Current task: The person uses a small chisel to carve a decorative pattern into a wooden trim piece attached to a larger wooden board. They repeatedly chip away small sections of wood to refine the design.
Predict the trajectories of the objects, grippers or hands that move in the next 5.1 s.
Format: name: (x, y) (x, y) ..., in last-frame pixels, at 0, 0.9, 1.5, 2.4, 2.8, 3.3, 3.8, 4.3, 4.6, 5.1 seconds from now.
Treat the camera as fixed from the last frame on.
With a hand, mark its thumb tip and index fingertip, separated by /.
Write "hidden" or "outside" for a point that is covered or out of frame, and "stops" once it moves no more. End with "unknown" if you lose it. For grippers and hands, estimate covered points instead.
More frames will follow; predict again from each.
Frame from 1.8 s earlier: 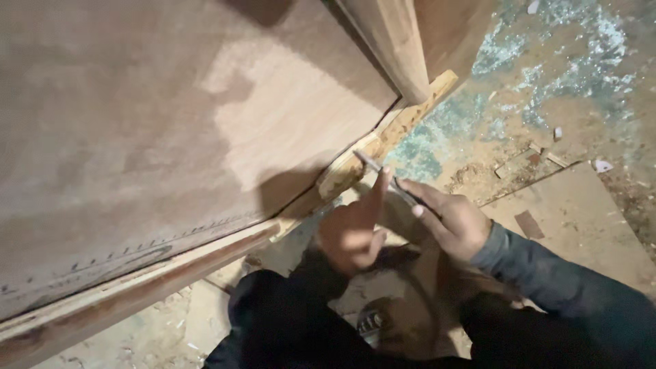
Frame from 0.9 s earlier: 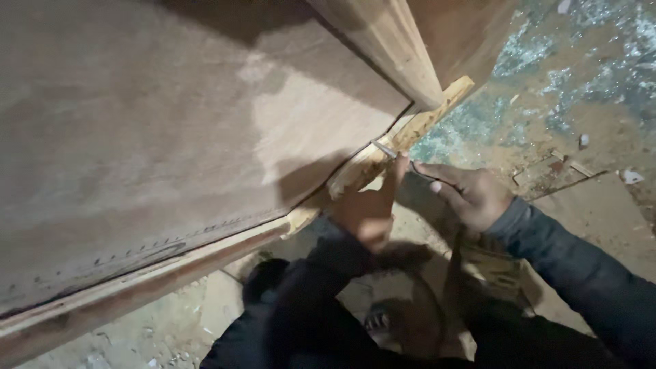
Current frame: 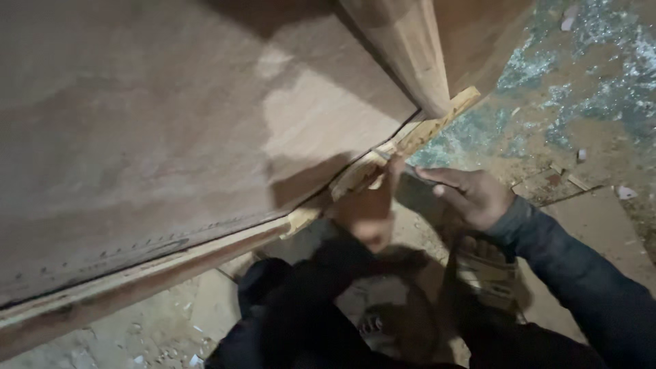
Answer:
small thin metal chisel: (413, 171) (426, 175) (415, 172) (419, 178) (412, 176) (408, 175) (421, 176) (423, 174) (409, 175) (417, 172)
left hand: (387, 211)/(396, 149) (394, 229)/(394, 160) (385, 206)/(388, 147) (384, 197)/(386, 145) (377, 210)/(381, 155) (379, 215)/(372, 158) (385, 188)/(379, 151) (392, 209)/(389, 159) (382, 204)/(379, 157) (382, 208)/(380, 153)
right hand: (437, 195)/(423, 175) (452, 198)/(438, 178) (441, 195)/(428, 174) (443, 202)/(430, 175) (442, 198)/(425, 176) (438, 198)/(421, 175) (442, 193)/(427, 172) (457, 197)/(438, 176) (439, 196)/(422, 180) (448, 191)/(428, 171)

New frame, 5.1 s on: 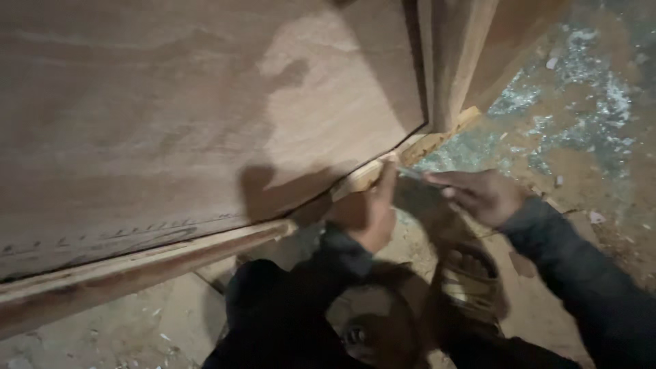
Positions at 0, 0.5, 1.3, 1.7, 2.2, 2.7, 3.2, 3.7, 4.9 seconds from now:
small thin metal chisel: (418, 176) (412, 175) (406, 175) (381, 185) (410, 176) (411, 180) (392, 181) (392, 181) (419, 194)
left hand: (383, 209)/(385, 155) (378, 215)/(381, 166) (371, 214)/(371, 160) (361, 220)/(352, 175) (383, 217)/(374, 160) (380, 222)/(367, 171) (370, 224)/(360, 175) (374, 223)/(357, 169) (400, 224)/(403, 171)
right hand: (445, 196)/(428, 176) (440, 192)/(422, 176) (440, 190)/(421, 175) (416, 201)/(397, 188) (444, 191)/(423, 173) (431, 196)/(410, 180) (432, 200)/(405, 182) (432, 198)/(405, 180) (436, 211)/(424, 190)

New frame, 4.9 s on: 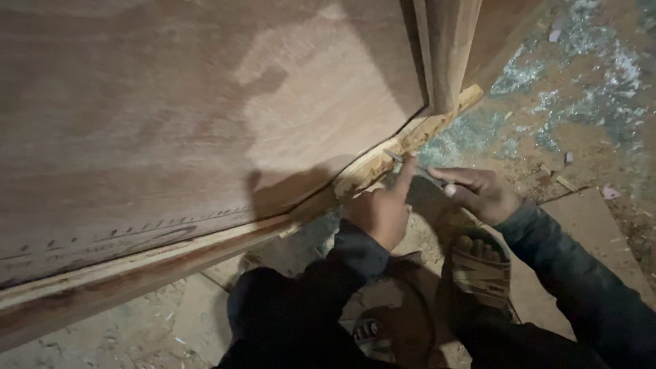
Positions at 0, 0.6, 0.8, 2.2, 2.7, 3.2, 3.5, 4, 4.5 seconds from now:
small thin metal chisel: (426, 175) (429, 182) (413, 176) (411, 178) (423, 183) (418, 183) (416, 174) (420, 180) (413, 173)
left hand: (409, 208)/(409, 152) (401, 203)/(408, 156) (400, 210)/(403, 154) (403, 207)/(411, 147) (399, 217)/(404, 162) (403, 211)/(413, 164) (403, 213)/(405, 157) (405, 208)/(407, 152) (399, 210)/(401, 155)
right hand: (445, 192)/(432, 171) (439, 196)/(429, 175) (435, 198)/(425, 176) (428, 202)/(418, 180) (432, 205)/(424, 181) (437, 209)/(429, 189) (431, 201)/(421, 179) stops

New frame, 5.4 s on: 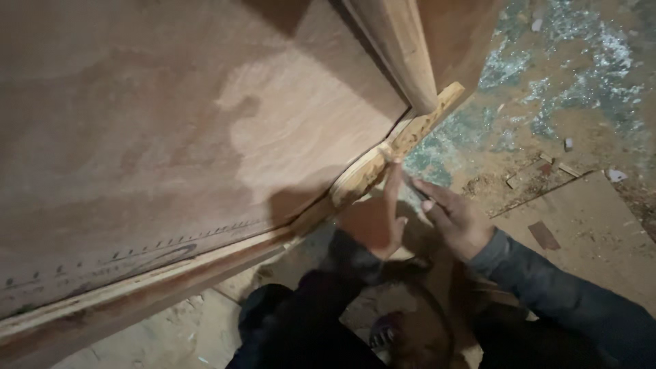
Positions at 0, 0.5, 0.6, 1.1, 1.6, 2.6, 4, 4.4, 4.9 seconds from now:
small thin metal chisel: (409, 181) (410, 172) (411, 172) (416, 178) (414, 174) (415, 164) stops
left hand: (400, 221)/(390, 166) (407, 218)/(396, 149) (409, 216)/(394, 146) (407, 212)/(396, 145) (407, 222)/(390, 153) (420, 234)/(404, 161) (420, 229)/(403, 155) (421, 234)/(401, 157) (425, 237)/(401, 158)
right hand: (424, 204)/(416, 179) (428, 200)/(420, 176) (430, 197)/(422, 174) (431, 197)/(422, 175) (429, 198)/(424, 174) (446, 205)/(433, 182) (437, 200)/(421, 176) (432, 200)/(416, 178) (439, 200)/(422, 175)

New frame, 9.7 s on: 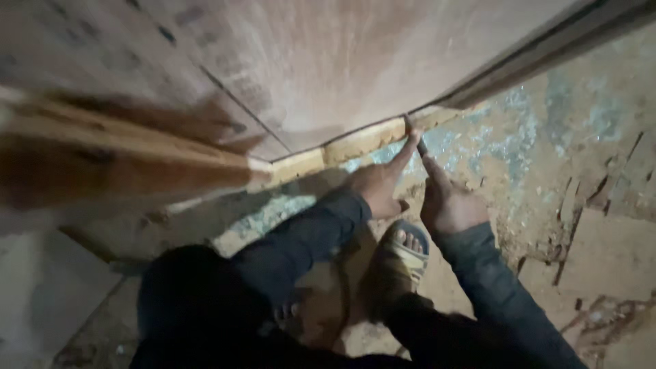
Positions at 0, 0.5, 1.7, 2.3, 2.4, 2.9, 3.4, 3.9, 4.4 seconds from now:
small thin metal chisel: (420, 146) (421, 154) (418, 157) (420, 151) (417, 156) (419, 147) (417, 162) (423, 148) (419, 156)

